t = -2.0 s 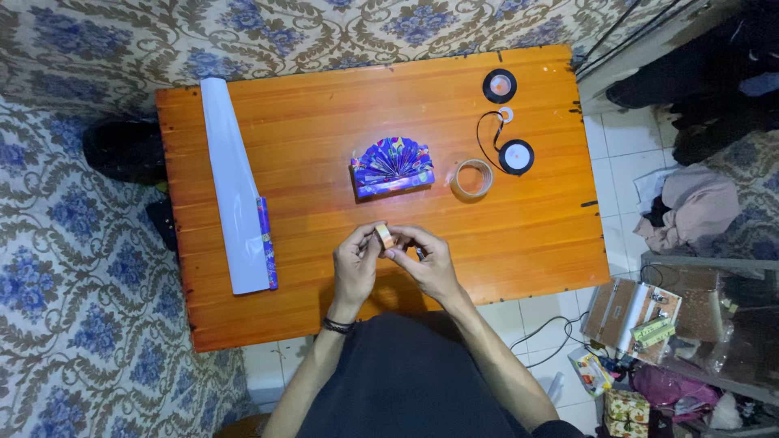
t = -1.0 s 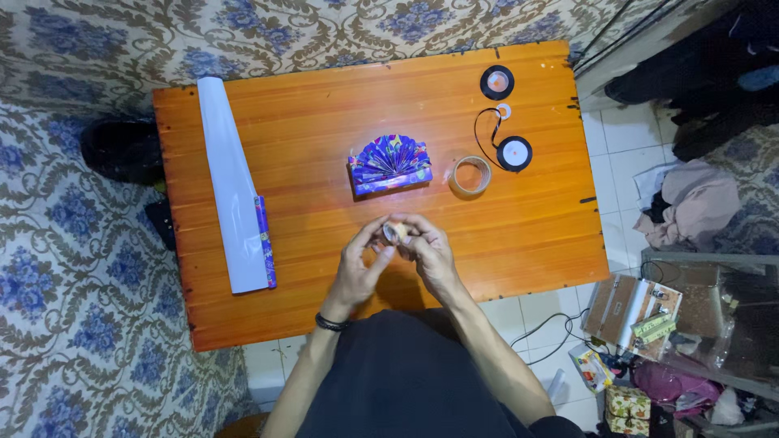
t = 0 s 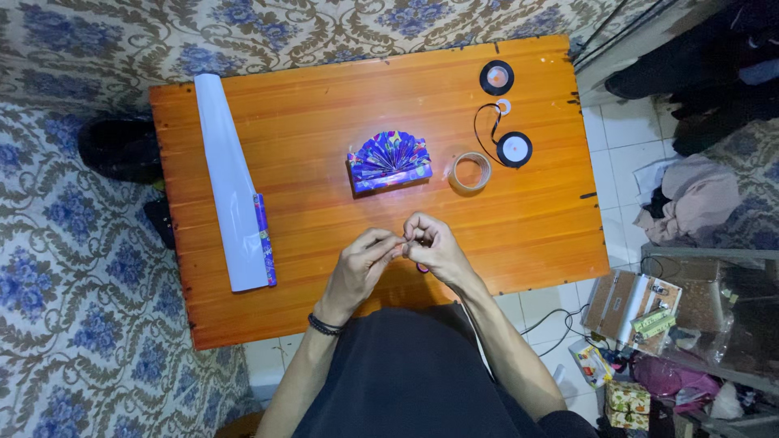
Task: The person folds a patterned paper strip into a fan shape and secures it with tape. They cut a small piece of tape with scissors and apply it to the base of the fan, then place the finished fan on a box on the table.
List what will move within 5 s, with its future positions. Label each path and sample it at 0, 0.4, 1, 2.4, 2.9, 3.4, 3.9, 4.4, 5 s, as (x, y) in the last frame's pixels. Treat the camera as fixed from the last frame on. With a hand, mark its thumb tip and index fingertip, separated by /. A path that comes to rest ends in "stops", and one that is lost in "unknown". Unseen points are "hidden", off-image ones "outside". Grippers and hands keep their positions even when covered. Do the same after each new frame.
small orange patterned tape roll: (402, 248) (401, 252) (403, 256) (390, 232) (393, 236) (379, 258) stops
left hand: (399, 253)/(402, 238) (396, 254)/(400, 242) (397, 259)/(402, 245) (396, 250)/(386, 232) (389, 248)/(383, 237) (376, 244)/(381, 247) (364, 244)/(376, 248) (360, 247)/(375, 249) (367, 248)/(374, 249)
right hand: (404, 248)/(410, 241) (409, 254)/(411, 244) (407, 255)/(414, 248) (401, 244)/(402, 223) (409, 240)/(404, 231) (390, 259)/(391, 251) (384, 261)/(385, 257) stops

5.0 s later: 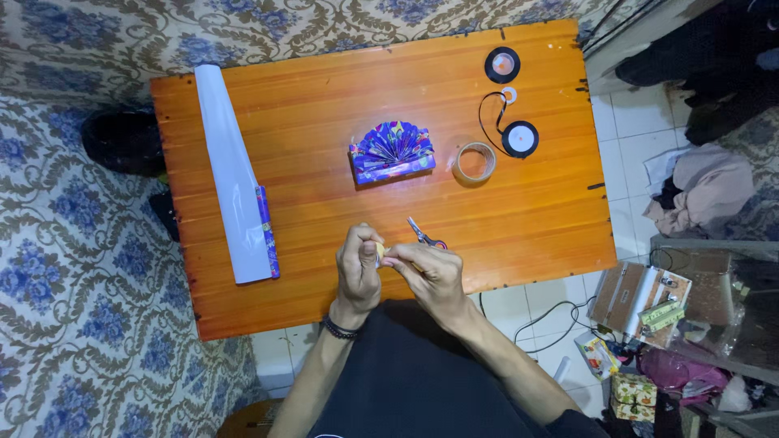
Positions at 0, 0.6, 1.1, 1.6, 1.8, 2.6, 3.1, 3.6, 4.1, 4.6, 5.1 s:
small orange patterned tape roll: (379, 252) (380, 251) (382, 253) (383, 255) (385, 256) (385, 256) (386, 259) (389, 251) (388, 275) stops
left hand: (371, 242)/(378, 243) (372, 239)/(378, 239) (373, 240)/(381, 241) (376, 243)/(381, 244) (378, 244)/(383, 243) (379, 243)/(383, 244) (376, 228)/(398, 242) (376, 250)/(380, 242) (366, 267)/(385, 272) stops
right hand: (388, 260)/(389, 252) (388, 259)/(392, 251) (390, 267)/(391, 249) (390, 266)/(390, 257) (390, 269)/(391, 263) (394, 267)/(394, 259) (397, 266)/(391, 245) (397, 246)/(396, 255) (394, 280)/(405, 266) (386, 284)/(396, 275) (391, 289)/(405, 266)

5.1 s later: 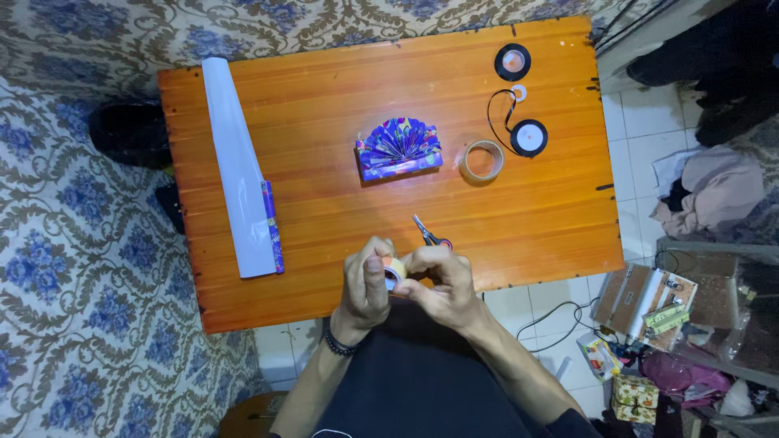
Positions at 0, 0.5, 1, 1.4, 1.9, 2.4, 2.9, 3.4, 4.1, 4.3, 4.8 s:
left hand: (374, 260)/(387, 267) (376, 257)/(390, 266) (380, 254)/(391, 269) (382, 252)/(395, 269) (381, 249)/(395, 266) (379, 267)/(389, 269) (388, 279)/(394, 268) (389, 276)/(391, 269) stops
right hand: (398, 285)/(412, 263) (396, 289)/(407, 264) (405, 282)/(410, 269) (401, 284)/(410, 273) (404, 281)/(414, 260) (404, 288)/(410, 273) (407, 291)/(417, 272) (406, 292)/(411, 276) stops

